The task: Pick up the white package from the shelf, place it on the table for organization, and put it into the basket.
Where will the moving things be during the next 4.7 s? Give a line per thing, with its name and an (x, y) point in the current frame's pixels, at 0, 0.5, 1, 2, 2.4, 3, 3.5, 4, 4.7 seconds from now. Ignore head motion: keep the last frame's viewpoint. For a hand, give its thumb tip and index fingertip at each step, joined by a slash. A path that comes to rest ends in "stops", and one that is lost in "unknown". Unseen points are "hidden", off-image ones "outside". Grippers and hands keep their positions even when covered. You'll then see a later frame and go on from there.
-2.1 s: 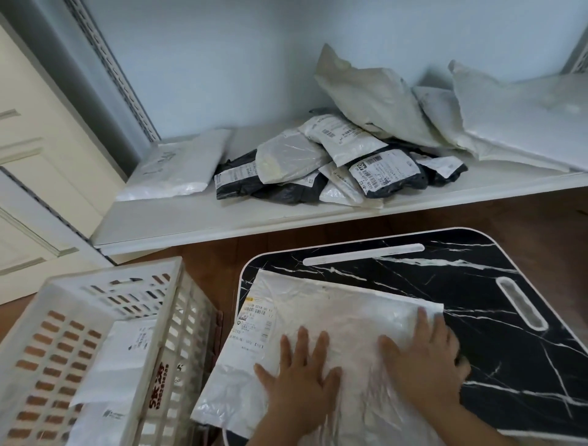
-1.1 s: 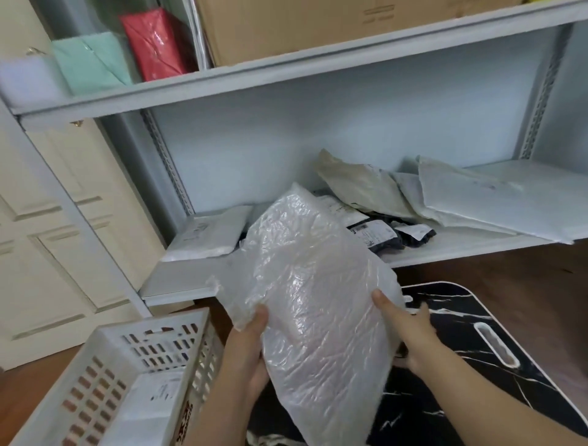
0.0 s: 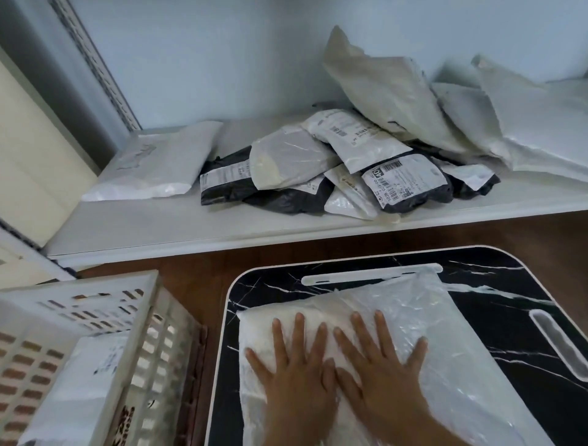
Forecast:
large translucent white mailer: (367, 372) (369, 362) (371, 383) (279, 312) outside outside (58, 435) outside outside
left hand: (324, 365)/(318, 333) (328, 362)/(319, 333) (356, 408)/(328, 367) (80, 216)/(79, 200) unknown
right hand: (339, 364)/(341, 335) (341, 361)/(345, 332) (367, 419)/(379, 369) (381, 279)/(362, 278) (69, 112)/(102, 135) outside/(3, 272) (70, 435)/(89, 423) outside outside/(97, 441)

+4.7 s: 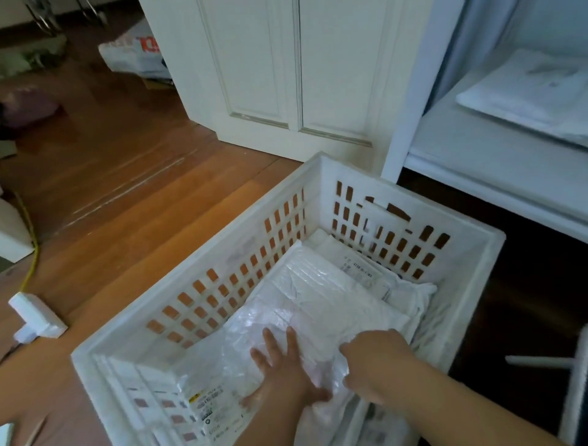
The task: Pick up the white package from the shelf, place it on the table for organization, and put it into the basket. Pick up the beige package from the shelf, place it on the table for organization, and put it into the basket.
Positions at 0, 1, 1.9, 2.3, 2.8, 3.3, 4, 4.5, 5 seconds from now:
large translucent white mailer: (280, 345) hidden hidden (307, 298) stops
left hand: (334, 390)/(284, 325) outside unknown

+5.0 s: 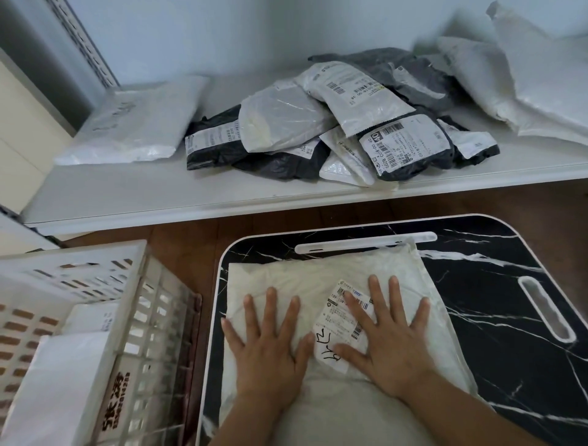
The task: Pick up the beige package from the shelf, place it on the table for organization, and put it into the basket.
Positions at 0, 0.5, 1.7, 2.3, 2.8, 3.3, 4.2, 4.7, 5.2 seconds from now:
large beige mailer: (335, 354) (339, 348) (312, 326) (317, 325) (316, 294) (317, 311) (307, 337) outside outside
left hand: (307, 332)/(292, 304) (322, 314)/(313, 288) (265, 415)/(276, 411) (311, 306)/(298, 265) (312, 287)/(300, 268) (310, 317)/(295, 297) (233, 333)/(214, 338) outside outside
right hand: (335, 342)/(352, 299) (325, 311)/(330, 286) (364, 363)/(363, 312) (333, 303)/(341, 258) (320, 286)/(329, 262) (322, 346)/(336, 305) (361, 310)/(382, 313) (121, 369)/(127, 360) (25, 355)/(29, 312)

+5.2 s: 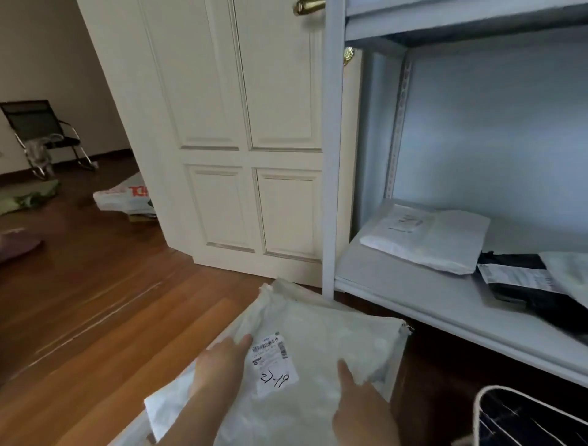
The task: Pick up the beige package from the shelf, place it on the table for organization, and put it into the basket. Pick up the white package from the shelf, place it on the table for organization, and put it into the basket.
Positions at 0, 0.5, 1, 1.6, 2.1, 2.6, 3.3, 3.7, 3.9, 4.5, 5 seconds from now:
large beige mailer: (294, 377) (301, 399) (296, 407) (309, 400) stops
left hand: (229, 356)/(249, 333) (250, 391)/(240, 374) (329, 422)/(296, 382) (387, 330)/(369, 309) outside/(581, 332) outside outside outside outside outside outside
right hand: (345, 386)/(346, 349) (342, 422)/(348, 425) (328, 408)/(332, 406) (448, 363)/(449, 348) outside outside outside outside outside outside outside

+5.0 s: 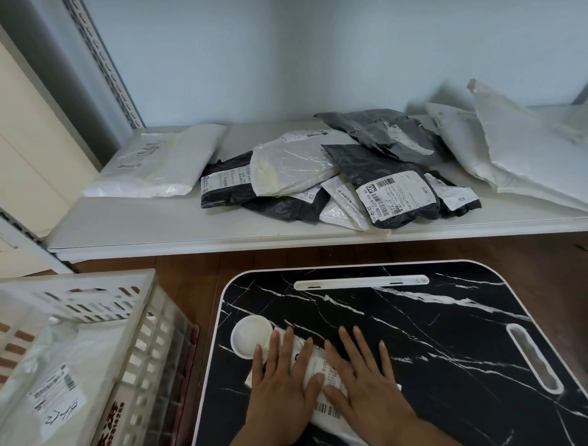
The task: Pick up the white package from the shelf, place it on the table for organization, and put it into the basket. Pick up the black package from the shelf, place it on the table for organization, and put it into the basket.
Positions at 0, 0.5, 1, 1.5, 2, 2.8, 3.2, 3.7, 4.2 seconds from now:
small white printed package: (322, 384) (321, 388) (318, 399) (128, 337) (8, 366) (104, 341) (84, 339) hidden hidden
left hand: (318, 369)/(307, 344) (300, 382)/(277, 327) (266, 359)/(265, 353) (142, 316)/(135, 300) (36, 370)/(41, 359) (138, 354)/(134, 324) (110, 325)/(104, 306) (173, 206)/(178, 209) (241, 181)/(249, 199)
right hand: (329, 383)/(332, 345) outside/(316, 383) (328, 420)/(332, 396) (153, 333)/(161, 328) (54, 335)/(73, 311) (81, 329)/(113, 320) (76, 316)/(91, 305) (266, 229)/(266, 223) (326, 219)/(331, 190)

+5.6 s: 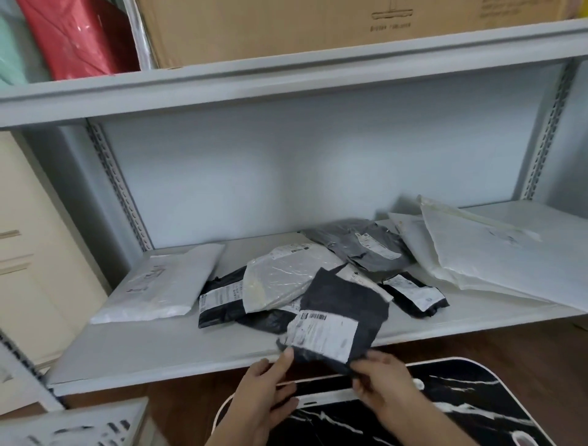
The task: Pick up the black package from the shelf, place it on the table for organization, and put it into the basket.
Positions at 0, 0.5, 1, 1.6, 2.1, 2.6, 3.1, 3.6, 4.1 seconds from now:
black package with white label: (335, 322) outside outside outside outside outside outside outside outside
left hand: (295, 353)/(282, 365) (261, 436)/(267, 442) (275, 369)/(287, 379) (231, 307)/(249, 332) (154, 392)/(162, 423) (170, 370)/(194, 401) (230, 410)/(253, 429) outside outside
right hand: (348, 376)/(349, 362) outside (380, 422)/(388, 421) (343, 413)/(307, 417) (348, 384)/(335, 384) (374, 397)/(362, 437) outside (344, 431)/(357, 407) outside/(311, 445)

